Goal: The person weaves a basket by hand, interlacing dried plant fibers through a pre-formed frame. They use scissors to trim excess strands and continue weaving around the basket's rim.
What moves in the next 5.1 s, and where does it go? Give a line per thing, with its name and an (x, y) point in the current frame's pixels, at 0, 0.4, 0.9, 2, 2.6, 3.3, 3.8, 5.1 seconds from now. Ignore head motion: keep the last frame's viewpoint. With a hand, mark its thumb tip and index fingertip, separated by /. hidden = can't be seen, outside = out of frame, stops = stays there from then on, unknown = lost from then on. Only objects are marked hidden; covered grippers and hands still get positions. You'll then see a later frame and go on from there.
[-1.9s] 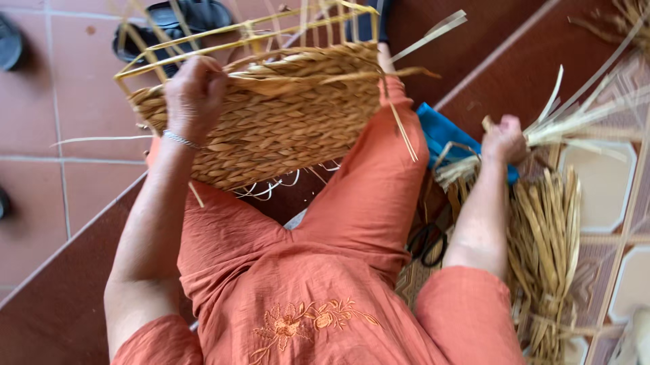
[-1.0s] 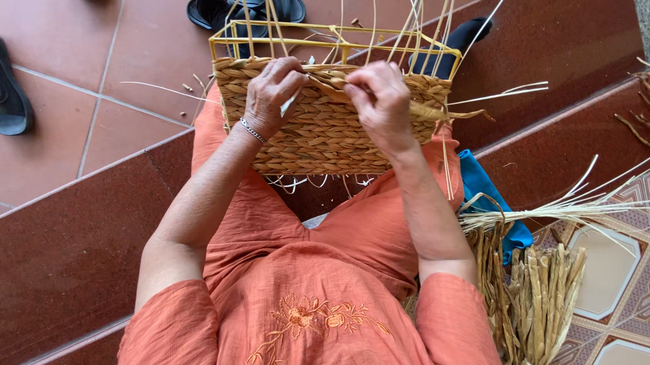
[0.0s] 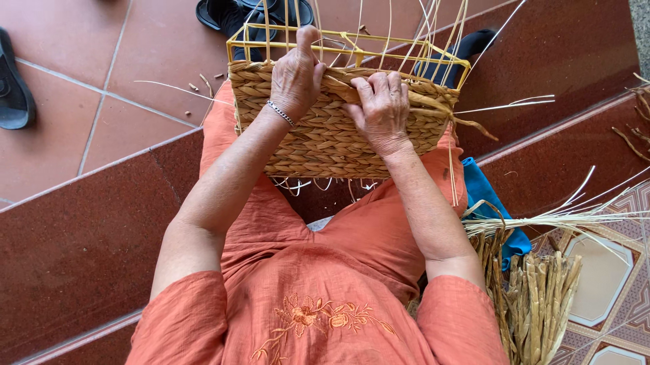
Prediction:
woven basket with yellow frame: (341, 107) (344, 106) (343, 104) (336, 99) (331, 100) (343, 109) stops
dried brown fiber strand: (416, 101) (419, 107) (416, 99) (418, 81) (406, 102) (416, 109) (411, 107) (409, 41)
left hand: (319, 62)/(315, 39) (323, 61)/(316, 38) (337, 71)/(346, 59) (333, 73)/(331, 65) (332, 52)/(321, 41) (351, 60)/(355, 57) (352, 92)/(367, 77) (350, 84)/(348, 77)
right hand: (346, 104)/(356, 86) (357, 102)/(360, 93) (369, 101)/(370, 82) (355, 67)/(372, 65) (359, 82)/(375, 87) (409, 116)/(415, 109) (426, 107)/(422, 118) (367, 70)/(357, 58)

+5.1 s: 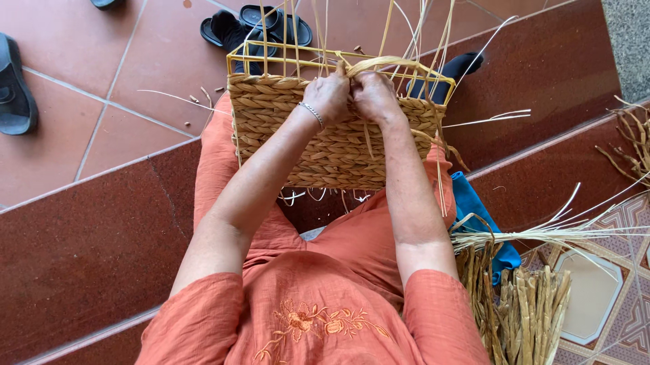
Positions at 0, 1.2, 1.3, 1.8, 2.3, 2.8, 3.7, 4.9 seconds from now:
woven basket with yellow frame: (335, 120) (339, 119) (335, 119) (332, 119) (341, 118) (347, 129) stops
dried brown fiber strand: (396, 64) (411, 101) (411, 100) (424, 107) (425, 124) (457, 148) (452, 141) (431, 120)
left hand: (341, 102)/(340, 95) (276, 105)/(272, 109) (237, 87)/(232, 84) (234, 82)/(227, 86) (238, 77)/(247, 92) (255, 77)/(261, 88) (259, 69)/(261, 78) (317, 87)/(313, 88)
right hand: (358, 89)/(348, 79) (382, 75)/(378, 80) (385, 76)/(380, 80) (417, 94)/(405, 94) (446, 116)/(434, 115) (511, 156)/(495, 151) (483, 192)/(516, 201) (408, 112)/(417, 112)

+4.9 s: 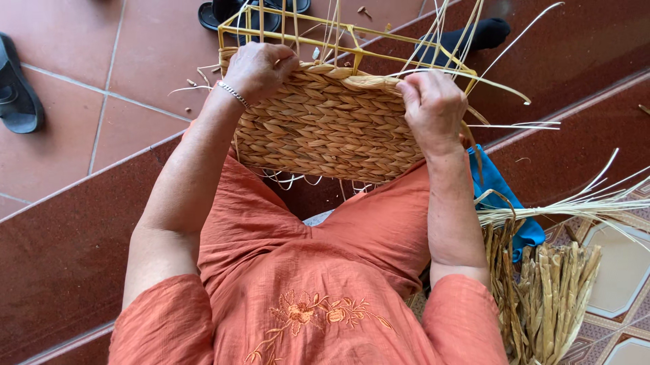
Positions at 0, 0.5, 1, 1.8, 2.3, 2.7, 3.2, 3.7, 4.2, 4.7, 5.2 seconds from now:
dried brown fiber strand: (427, 91) (440, 95) hidden hidden hidden hidden hidden hidden hidden hidden hidden
left hand: (297, 63)/(293, 63) (340, 75)/(353, 64) (379, 85)/(375, 67) (376, 80)/(376, 71) (367, 61)/(363, 60) (368, 63)/(364, 51) (397, 71)/(387, 77) (390, 67)/(394, 70) (389, 87)/(396, 75) (394, 71)/(396, 61) (388, 72)/(384, 68)
right hand: (400, 84)/(410, 83) (406, 89)/(417, 86) (399, 65)/(401, 67) (387, 71)/(410, 75) (396, 85)/(412, 90) (444, 114)/(453, 129) (439, 132)/(445, 129) (426, 99)/(432, 97) (431, 48)/(433, 50) (444, 83)/(462, 85) (401, 64)/(428, 70)

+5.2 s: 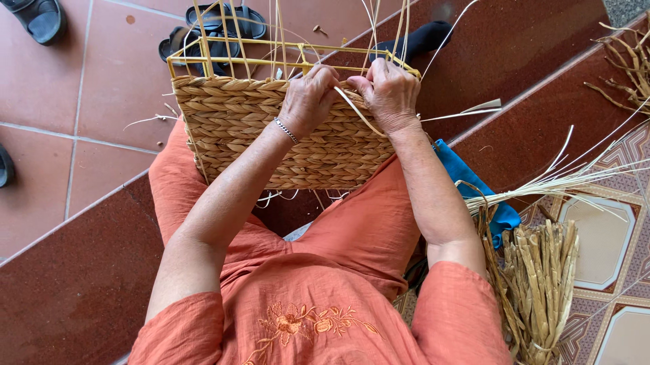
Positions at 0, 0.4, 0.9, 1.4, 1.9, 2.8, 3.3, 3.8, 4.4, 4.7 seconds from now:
woven basket with yellow frame: (286, 117) (285, 119) (300, 123) (310, 120) (304, 118) (318, 127) (314, 110) (310, 109) stops
dried brown fiber strand: hidden hidden hidden (524, 209) (524, 209) (513, 177) (470, 134) (461, 121) (461, 129) (463, 133)
left hand: (336, 86)/(331, 84) (328, 52)/(325, 55) (351, 75)/(343, 61) (328, 47)/(322, 49) (324, 44)/(319, 47) (359, 85)/(357, 81) (348, 100)/(350, 97) (351, 76)/(349, 77) (352, 69)/(357, 50) (368, 72)/(372, 71)
right hand: (347, 78)/(372, 80) (390, 104)/(401, 106) (427, 99)/(439, 105) (458, 124)/(466, 137) (484, 233)/(486, 236) (479, 158)/(489, 152) (365, 90)/(375, 89) (361, 82)/(373, 80) (391, 101)/(395, 93) (390, 105)/(397, 96)

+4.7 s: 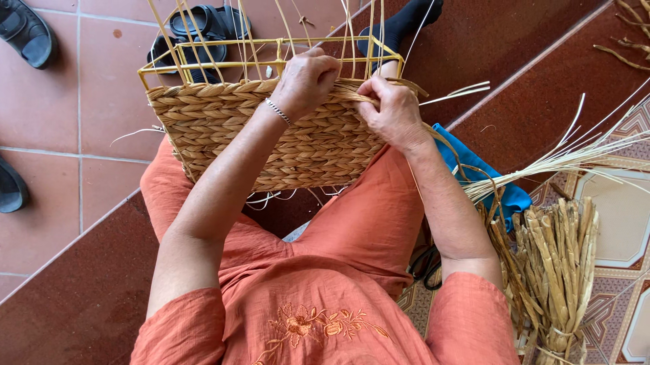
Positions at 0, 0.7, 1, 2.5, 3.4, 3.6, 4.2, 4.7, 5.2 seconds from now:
dried brown fiber strand: (432, 132) (408, 103) (406, 133) (458, 127) (428, 88) (446, 82) hidden hidden hidden
left hand: (331, 71)/(336, 68) (333, 75)/(337, 72) (346, 91)/(335, 86) (353, 71)/(355, 74) (346, 96)/(362, 74) (347, 89)/(353, 83) (352, 79)/(349, 71) (356, 64)/(348, 64) (355, 32)/(342, 30)
right hand: (358, 104)/(364, 94) (355, 57)/(364, 50) (389, 74)/(404, 75) (397, 104)/(398, 101) (385, 64)/(393, 62) (379, 51)/(379, 49) (384, 77)/(393, 71) (377, 87)/(391, 84) (396, 99)/(416, 104)

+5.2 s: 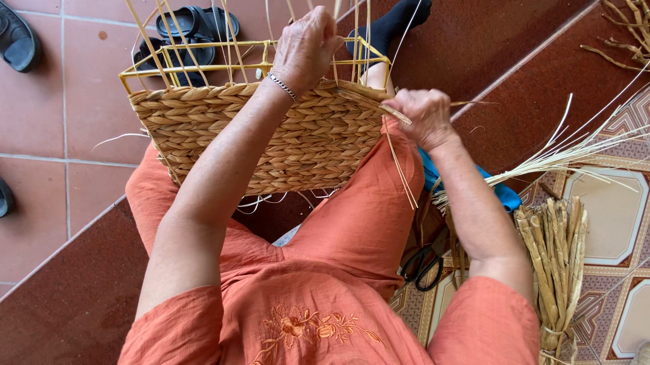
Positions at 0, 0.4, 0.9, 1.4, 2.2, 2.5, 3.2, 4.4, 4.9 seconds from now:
left hand: (336, 36)/(323, 34) (338, 42)/(322, 25) (339, 56)/(339, 53) (349, 80)/(359, 72) (357, 80)/(356, 73) (351, 84)/(351, 80) (354, 75)/(353, 73) (370, 76)/(371, 71) (368, 71)/(364, 69)
right hand: (380, 103)/(400, 108) (411, 92)/(423, 83) (384, 101)/(380, 91) (380, 84)/(382, 77) (381, 80)/(391, 78) (367, 85)/(396, 86) (384, 118)/(399, 106) (414, 87)/(419, 78) (385, 94)/(399, 94)

